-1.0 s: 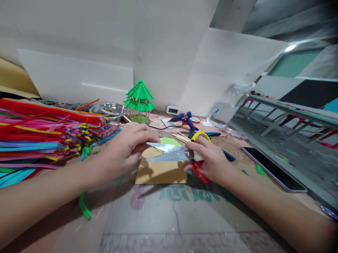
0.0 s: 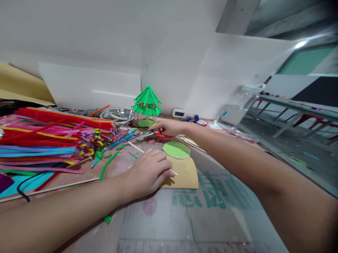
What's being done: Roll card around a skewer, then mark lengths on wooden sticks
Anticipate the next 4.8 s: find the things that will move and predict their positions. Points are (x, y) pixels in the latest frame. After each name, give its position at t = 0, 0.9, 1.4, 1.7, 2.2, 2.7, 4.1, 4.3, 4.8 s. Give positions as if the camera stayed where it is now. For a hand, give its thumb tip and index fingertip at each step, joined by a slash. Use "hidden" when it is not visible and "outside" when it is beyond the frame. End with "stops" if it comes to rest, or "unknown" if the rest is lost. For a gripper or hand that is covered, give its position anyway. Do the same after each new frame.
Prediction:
long wooden skewer: (142, 151) (178, 159) (202, 149) (201, 146) (213, 144) (206, 142) (211, 142) (215, 142) (212, 142)
tan card: (181, 174) (181, 174) (181, 174) (181, 174) (181, 174) (181, 174) (182, 183) (182, 183) (178, 187)
left hand: (174, 173)/(167, 175) (172, 193)/(185, 199) (168, 182)/(174, 171) (170, 187)/(176, 174) (170, 186)/(175, 174) (170, 186)/(174, 172) (172, 195)/(177, 178) (175, 193)/(178, 179) (175, 188)/(170, 163)
right hand: (161, 135)/(149, 132) (170, 165)/(175, 167) (188, 165)/(192, 174) (188, 169)/(190, 177) (191, 165)/(194, 174) (195, 144)/(194, 157) (191, 147)/(187, 153) stops

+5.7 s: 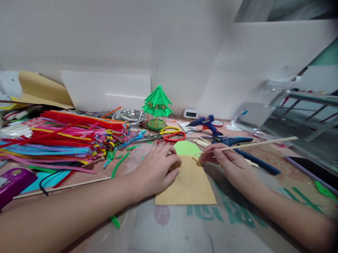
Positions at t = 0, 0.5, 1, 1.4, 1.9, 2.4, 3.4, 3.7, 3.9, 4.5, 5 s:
long wooden skewer: (243, 145) (270, 165) (185, 140) (198, 121) (205, 109) (232, 152) (212, 136) (209, 136) (211, 137) (212, 143) (240, 127)
tan card: (185, 181) (187, 185) (188, 185) (188, 185) (188, 173) stops
light green polygon disc: (186, 148) (186, 148) (187, 150) (193, 139) (175, 137) stops
left hand: (177, 170)/(180, 166) (177, 172)/(179, 170) (178, 173)/(179, 165) (178, 172)/(178, 165) (180, 174)/(179, 166) (182, 174)/(183, 165) (181, 178)/(189, 172) (180, 178)/(189, 173) (180, 178)/(189, 173) (180, 178)/(189, 173) (181, 179)/(178, 157)
right hand: (213, 148)/(204, 155) (221, 143)/(217, 159) (188, 144)/(187, 142) (192, 130)/(193, 133) (190, 118)/(187, 130) (196, 159)/(199, 164) (195, 155)/(197, 163) (195, 157)/(197, 164) (196, 158)/(197, 165) (196, 163)/(199, 171) (222, 134)/(219, 149)

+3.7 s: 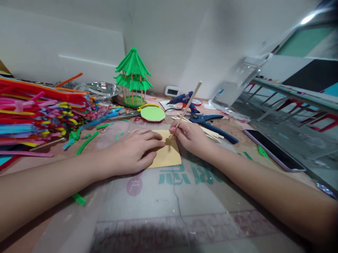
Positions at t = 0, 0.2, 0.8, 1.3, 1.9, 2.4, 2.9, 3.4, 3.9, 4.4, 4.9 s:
long wooden skewer: (186, 110) (188, 110) (188, 116) (215, 97) (215, 125) (195, 152) (187, 96) (208, 127) (206, 131) (196, 134) (187, 133)
tan card: (164, 151) (164, 151) (164, 151) (163, 150) (153, 103) (148, 116) (159, 125) (155, 130) (157, 142) (159, 160) (165, 154)
left hand: (156, 152)/(165, 147) (156, 153)/(165, 147) (156, 153)/(165, 147) (157, 154)/(155, 133) (152, 117)/(148, 107) (147, 114)/(144, 116) (154, 129)/(148, 115) (147, 134)/(148, 126) (153, 145)/(150, 140) (162, 149)/(162, 146) (167, 158)/(164, 155)
right hand: (171, 131)/(173, 138) (172, 132)/(173, 139) (171, 136)/(174, 144) (198, 104)/(194, 122) (210, 128)/(206, 147) (192, 138)/(194, 161) (176, 118)/(185, 125) (186, 132)/(176, 153) (189, 128)/(181, 159) (177, 136)/(179, 141) (176, 136)/(176, 141)

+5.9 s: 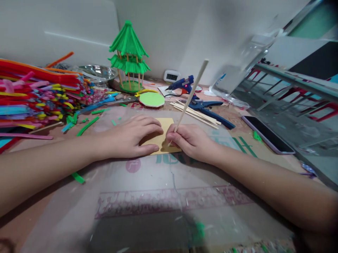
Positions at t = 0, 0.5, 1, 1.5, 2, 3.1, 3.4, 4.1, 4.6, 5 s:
long wooden skewer: (187, 103) (188, 103) (186, 99) (188, 111) (188, 109) (187, 108) (190, 105) (198, 95) (192, 101) (210, 95)
right hand: (167, 133)/(169, 141) (170, 131)/(170, 138) (170, 130)/(171, 138) (183, 101)/(183, 116) (181, 105)/(179, 121) (170, 135)/(171, 140) (171, 133)/(172, 138) (179, 110)/(182, 118) (183, 105)/(183, 116) (178, 110)/(178, 118)

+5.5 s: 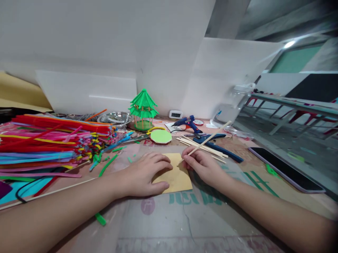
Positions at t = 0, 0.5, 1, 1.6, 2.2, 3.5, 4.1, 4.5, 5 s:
long wooden skewer: (204, 143) (194, 147) (193, 145) (191, 149) (188, 151) (190, 149) (201, 139) (193, 147) (192, 152)
left hand: (169, 186)/(173, 170) (167, 185)/(176, 173) (167, 185)/(175, 172) (167, 184)/(175, 172) (167, 183)/(174, 171) (171, 170)/(169, 171) (169, 179)/(173, 169) stops
right hand: (182, 154)/(182, 159) (181, 165)/(182, 172) (181, 162)/(182, 169) (179, 163)/(180, 170) (178, 162)/(179, 169) (178, 155)/(177, 159) (187, 145)/(188, 152) (177, 161)/(182, 168) (178, 169)/(179, 176)

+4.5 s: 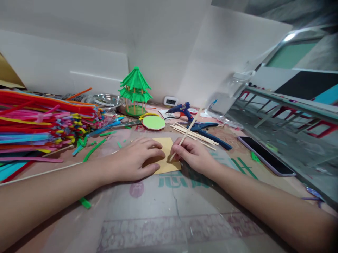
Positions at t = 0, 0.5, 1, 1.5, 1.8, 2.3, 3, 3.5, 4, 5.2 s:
long wooden skewer: (186, 134) (185, 138) (185, 137) (184, 133) (186, 129) (183, 131) (184, 127) (187, 131) (186, 132) (187, 135)
right hand: (170, 147)/(173, 154) (170, 154)/(170, 161) (171, 151)/(173, 157) (172, 150)/(173, 156) (172, 147)/(174, 154) (172, 148)/(174, 156) (173, 145)/(175, 152) (172, 145)/(175, 154) (172, 147)/(176, 156) (180, 135)/(181, 141)

